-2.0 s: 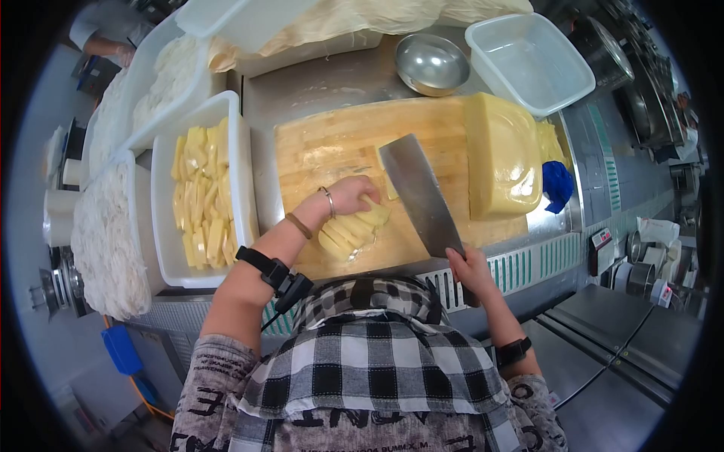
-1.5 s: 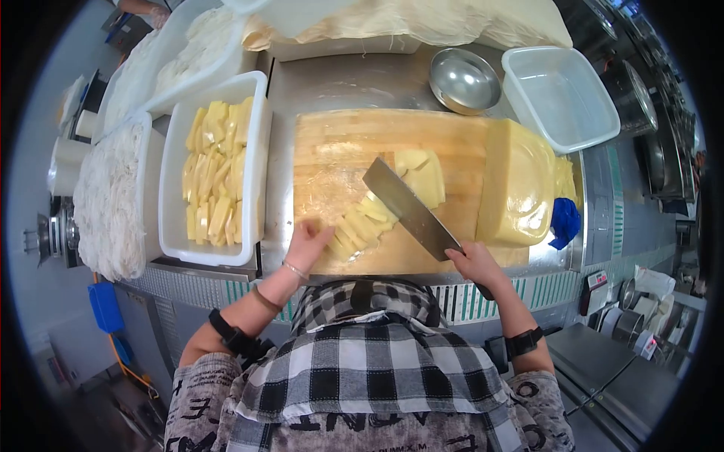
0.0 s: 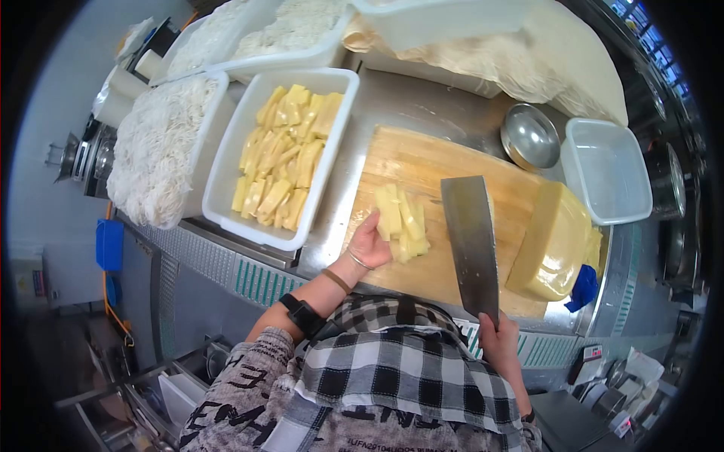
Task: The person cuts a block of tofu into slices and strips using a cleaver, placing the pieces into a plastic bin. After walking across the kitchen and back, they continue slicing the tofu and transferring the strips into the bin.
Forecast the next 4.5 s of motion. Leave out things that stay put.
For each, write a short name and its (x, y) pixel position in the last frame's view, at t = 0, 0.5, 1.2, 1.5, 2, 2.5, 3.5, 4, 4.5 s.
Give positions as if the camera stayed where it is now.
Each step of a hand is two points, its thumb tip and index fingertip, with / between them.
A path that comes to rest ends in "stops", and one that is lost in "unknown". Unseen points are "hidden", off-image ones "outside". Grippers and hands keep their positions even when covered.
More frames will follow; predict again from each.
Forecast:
steel cleaver: (472, 246) (453, 245) (453, 251) (475, 255) (505, 259) (507, 259) (506, 259) (492, 250) (484, 246)
bunch of yellow tofu strips: (402, 223) (270, 197) (281, 202) (282, 202) (282, 202) hidden hidden hidden hidden
stack of yellow tofu slices: (475, 216) (475, 216) (475, 216) (475, 216) (479, 221) (479, 228) (450, 231) stops
left hand: (372, 208)/(402, 202) (274, 186)/(281, 173) (311, 179)/(311, 175) (302, 186)/(305, 181) (467, 206)/(461, 186) (486, 228)/(498, 208) (442, 231)/(433, 224) (441, 233)/(439, 213) (441, 241)/(428, 223)
right hand: (483, 317)/(482, 320) (462, 311)/(461, 324) (456, 316)/(455, 330) (469, 319)/(464, 326) (491, 310)/(494, 306) (492, 311)/(495, 308) (494, 310)/(496, 307) (493, 303)/(495, 300) (486, 300)/(489, 298)

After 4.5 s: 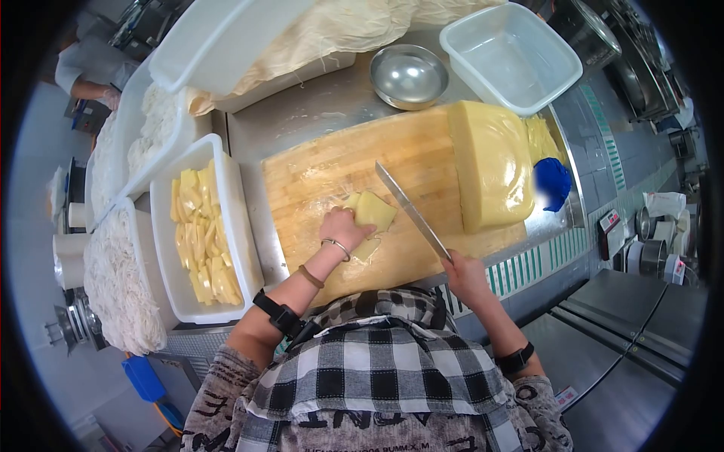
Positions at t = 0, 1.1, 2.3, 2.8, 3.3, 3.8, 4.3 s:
steel cleaver: (413, 211) (400, 215) (399, 213) (371, 211) (363, 204) (360, 207) (353, 216)
stack of yellow tofu slices: (371, 216) (356, 220) (356, 220) (357, 223) (354, 219) stops
left hand: (370, 230)/(351, 220) (362, 255)/(351, 245) (352, 245)/(338, 254) (346, 226)/(334, 225) stops
right hand: (445, 261)/(448, 256) (433, 263)/(438, 259) (437, 257)/(441, 255) (419, 257)/(423, 252) (414, 248)/(423, 247) (407, 245)/(417, 246) (400, 247)/(411, 247)

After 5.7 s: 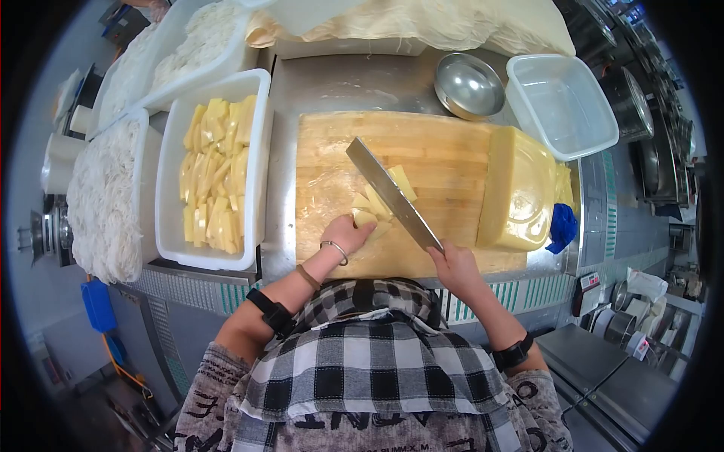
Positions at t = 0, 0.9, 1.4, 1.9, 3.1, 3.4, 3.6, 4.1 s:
steel cleaver: (394, 195) (353, 241) (374, 226) (383, 214) (393, 248) (443, 209) (436, 187) (431, 198)
left hand: (374, 229)/(358, 232) (342, 243)/(329, 248) (343, 244)/(329, 248) (344, 236)/(328, 238) (381, 179)/(379, 182) (313, 221)/(318, 225) (333, 248)/(338, 247) (375, 204)/(372, 194)
right hand: (431, 249)/(438, 252) (398, 279)/(408, 280) (420, 268)/(429, 269) (425, 262)/(433, 262) (461, 281)/(450, 263) (460, 273)/(459, 268) (460, 239)/(464, 238) (459, 241)/(465, 253)

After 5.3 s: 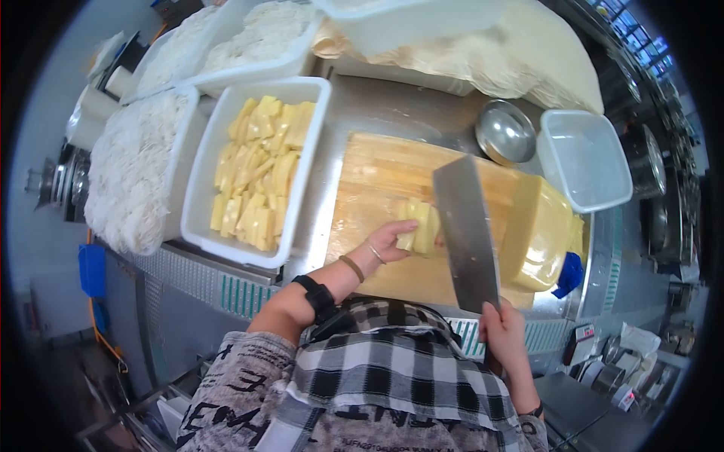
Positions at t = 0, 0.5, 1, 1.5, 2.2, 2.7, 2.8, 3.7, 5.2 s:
steel cleaver: (467, 235) (454, 238) (434, 238) (452, 242) (498, 266) (574, 255) (574, 259) (581, 232) (554, 242)
stack of yellow tofu slices: (419, 227) (244, 223) (229, 212) (227, 206) hidden hidden hidden hidden hidden
left hand: (417, 222)/(431, 208) (232, 227)/(258, 191) (234, 225)/(215, 191) (202, 179)/(206, 173) (256, 153)/(263, 137) (543, 237)/(557, 199) (547, 247)/(562, 216) (558, 219)/(561, 216) (521, 225)/(520, 225)
right hand: (486, 306)/(483, 314) (469, 299)/(465, 307) (450, 296)/(447, 304) (463, 301)/(460, 309) (496, 339)/(490, 341) (604, 299)/(603, 290) (606, 295)/(604, 287) (606, 259)/(604, 252) (579, 264)/(581, 262)

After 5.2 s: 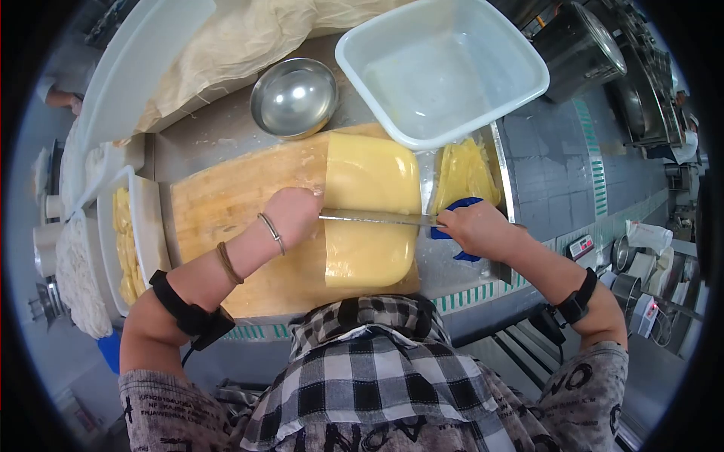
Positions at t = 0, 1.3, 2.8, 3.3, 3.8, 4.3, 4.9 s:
steel cleaver: (379, 217) (376, 203) (368, 224) (368, 235) (310, 239) (316, 194) (347, 233)
large yellow tofu block: (371, 211) (371, 211) (359, 227) (359, 235) (317, 282) (328, 260) (316, 267)
left hand: (310, 216)/(314, 214) (314, 199)/(316, 197) (308, 207)/(311, 207) (312, 214)/(314, 211) (250, 232)/(246, 215) (362, 302)/(366, 291) (347, 306)/(355, 290)
right hand: (446, 232)/(452, 225) (426, 215)/(434, 210) (413, 251)/(422, 247) (408, 266)/(417, 262) (379, 261)/(383, 258) (389, 281)/(390, 264) (382, 320)/(387, 307)

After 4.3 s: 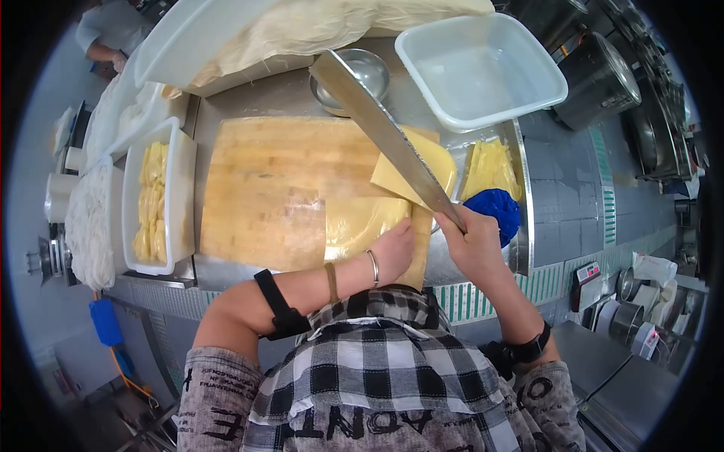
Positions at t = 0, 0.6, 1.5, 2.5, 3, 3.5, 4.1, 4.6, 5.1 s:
steel cleaver: (385, 136) (404, 177) (379, 261) (361, 255) (310, 247) (272, 266) (276, 260) (295, 252) (309, 245)
large yellow tofu block: (364, 229) (354, 232) (350, 238) (325, 253) (305, 258) (305, 248) stops
left hand: (397, 267)/(401, 258) (381, 270)/(391, 255) (331, 150)/(335, 154) (290, 255)/(300, 234) (263, 248)/(266, 224) (222, 208)/(247, 230) (232, 209)/(252, 231) (253, 203)/(264, 218) (268, 206)/(278, 210)
right hand: (440, 218)/(440, 208) (428, 262)/(432, 253) (361, 341)/(369, 335) (363, 340)/(370, 333) (356, 318)/(362, 308) (339, 320)/(344, 309) (344, 308)/(351, 300) (350, 290)/(359, 286) (352, 277)/(361, 275)

